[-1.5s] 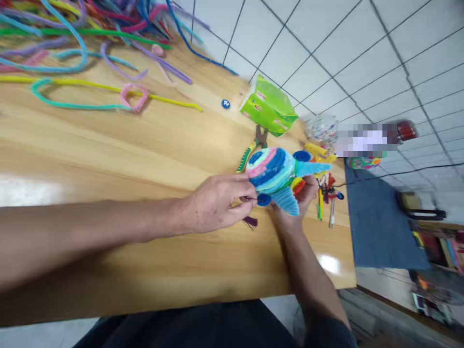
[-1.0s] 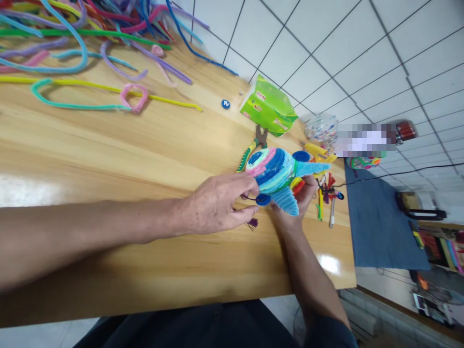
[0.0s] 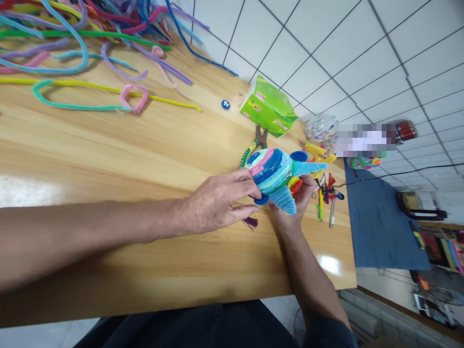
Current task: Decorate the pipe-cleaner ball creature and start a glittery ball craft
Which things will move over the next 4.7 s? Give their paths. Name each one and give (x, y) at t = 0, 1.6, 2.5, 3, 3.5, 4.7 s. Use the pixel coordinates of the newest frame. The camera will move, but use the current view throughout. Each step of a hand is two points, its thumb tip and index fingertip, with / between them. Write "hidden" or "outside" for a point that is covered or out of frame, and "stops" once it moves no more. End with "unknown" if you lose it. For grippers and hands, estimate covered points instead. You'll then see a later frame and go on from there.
multicolored pipe-cleaner ball creature: (276, 175) (279, 155) (273, 155) stops
purple tassel: (250, 222) (250, 222) (250, 222) (250, 222) (250, 222) (251, 241)
left hand: (257, 205)/(258, 202) (276, 149)/(270, 147) (277, 147)/(267, 143) (275, 139)/(271, 138) (225, 198)/(227, 200) (302, 228)/(277, 221)
right hand: (259, 196)/(295, 176) (266, 162)/(296, 148) (269, 175)/(291, 156) (275, 176)/(295, 160) (311, 181)/(314, 177) (287, 216)/(284, 220)

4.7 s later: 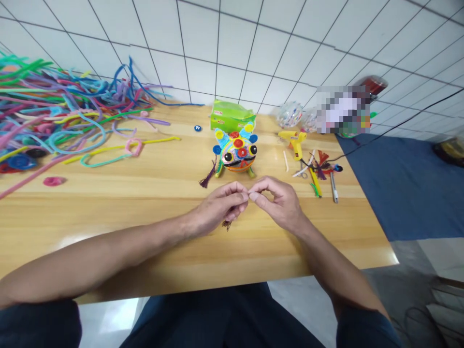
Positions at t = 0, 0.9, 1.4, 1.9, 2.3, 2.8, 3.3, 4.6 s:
purple tassel: (228, 221) (224, 221) (222, 220) (223, 213) stops
yellow hot glue gun: (294, 140) (294, 140) (293, 138) (316, 141) (279, 176) (275, 177) (274, 176) (298, 136)
left hand: (255, 196)/(244, 199) (249, 197)/(243, 199) (245, 196)/(239, 197) (238, 187)/(235, 187) (235, 184)/(233, 184) (235, 183)/(233, 184) (235, 183)/(232, 185) (245, 191)/(237, 194)
right hand: (250, 192)/(249, 197) (246, 192)/(247, 195) (293, 149)/(300, 144) (298, 154)/(305, 154) (273, 182)/(275, 171) (275, 184)/(272, 173) (275, 183)/(272, 173) (294, 142)/(295, 141)

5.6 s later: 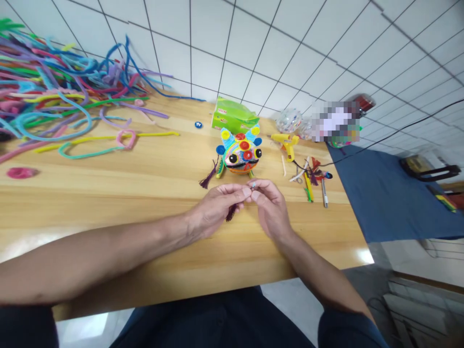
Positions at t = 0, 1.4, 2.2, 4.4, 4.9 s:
multicolored pipe-cleaner ball creature: (241, 154) (241, 154) (241, 154) hidden (227, 160)
purple tassel: (232, 211) (248, 190) (249, 190) (272, 164) (273, 166)
left hand: (256, 189)/(250, 197) (256, 191)/(240, 187) (257, 195)/(242, 195) unknown
right hand: (249, 192)/(250, 187) (249, 195)/(248, 193) (247, 194)/(247, 195) (274, 141)/(271, 147) (277, 152)/(274, 156)

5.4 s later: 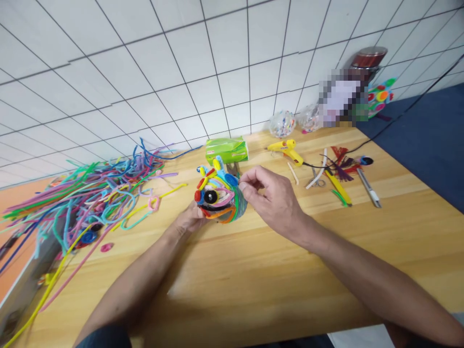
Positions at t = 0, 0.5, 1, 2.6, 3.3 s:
multicolored pipe-cleaner ball creature: (220, 195) (222, 195) (223, 195) (225, 185) (226, 170)
purple tassel: (253, 198) (253, 203) (255, 201) hidden (254, 179)
left hand: (205, 214)/(219, 193) (206, 214)/(221, 193) (208, 213)/(223, 193) (219, 208)/(219, 176) (227, 195)/(209, 152)
right hand: (243, 184)/(242, 189) (244, 180)/(243, 185) (244, 179)/(243, 183) (245, 180)/(246, 176) (277, 153)/(265, 155)

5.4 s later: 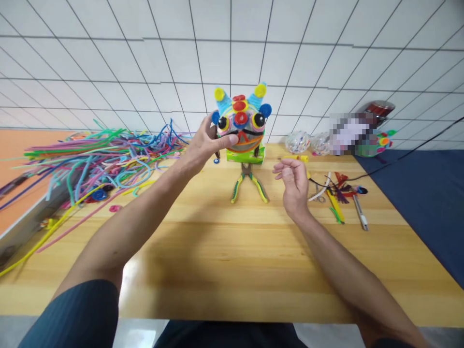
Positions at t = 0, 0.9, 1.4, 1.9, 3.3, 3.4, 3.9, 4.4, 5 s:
multicolored pipe-cleaner ball creature: (241, 122) (260, 49) (252, 102) (267, 167) (280, 149) (278, 150) (256, 158) (249, 175) (249, 177)
purple tassel: hidden (306, 105) (279, 138) (284, 197) (291, 182) (292, 184) (276, 182) (274, 198) (273, 198)
left hand: (234, 141)/(228, 115) (242, 84)/(231, 21) (247, 123)/(244, 80) (256, 195)/(261, 143) (265, 154)/(251, 164) (264, 153)/(254, 163) (248, 159)/(254, 150) unknown
right hand: (284, 168)/(281, 163) (266, 177)/(265, 176) (272, 170)/(272, 169) (275, 168)/(271, 169) (292, 158)/(285, 158) (291, 158)/(285, 159) (286, 157)/(273, 164) (257, 179)/(263, 184) (258, 181)/(265, 186)

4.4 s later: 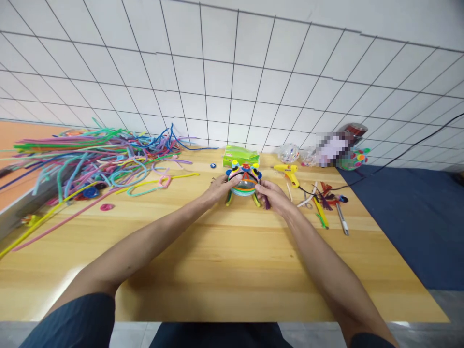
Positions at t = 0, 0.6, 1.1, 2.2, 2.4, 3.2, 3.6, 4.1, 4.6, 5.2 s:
purple tassel: (267, 202) (266, 202) (265, 202) (256, 200) stops
pink pipe-cleaner loop: (165, 182) (165, 182) (165, 182) (165, 182) (165, 182) (165, 182) (165, 182) (171, 177) (228, 220) (230, 220)
right hand: (252, 184)/(257, 189) (253, 185)/(259, 192) (254, 186)/(259, 190) (279, 288)/(297, 305) (263, 279)/(281, 311) (236, 283)/(238, 282) (236, 277)/(240, 280) (236, 276)/(240, 278) (233, 218)/(232, 220) (236, 216)/(244, 232)

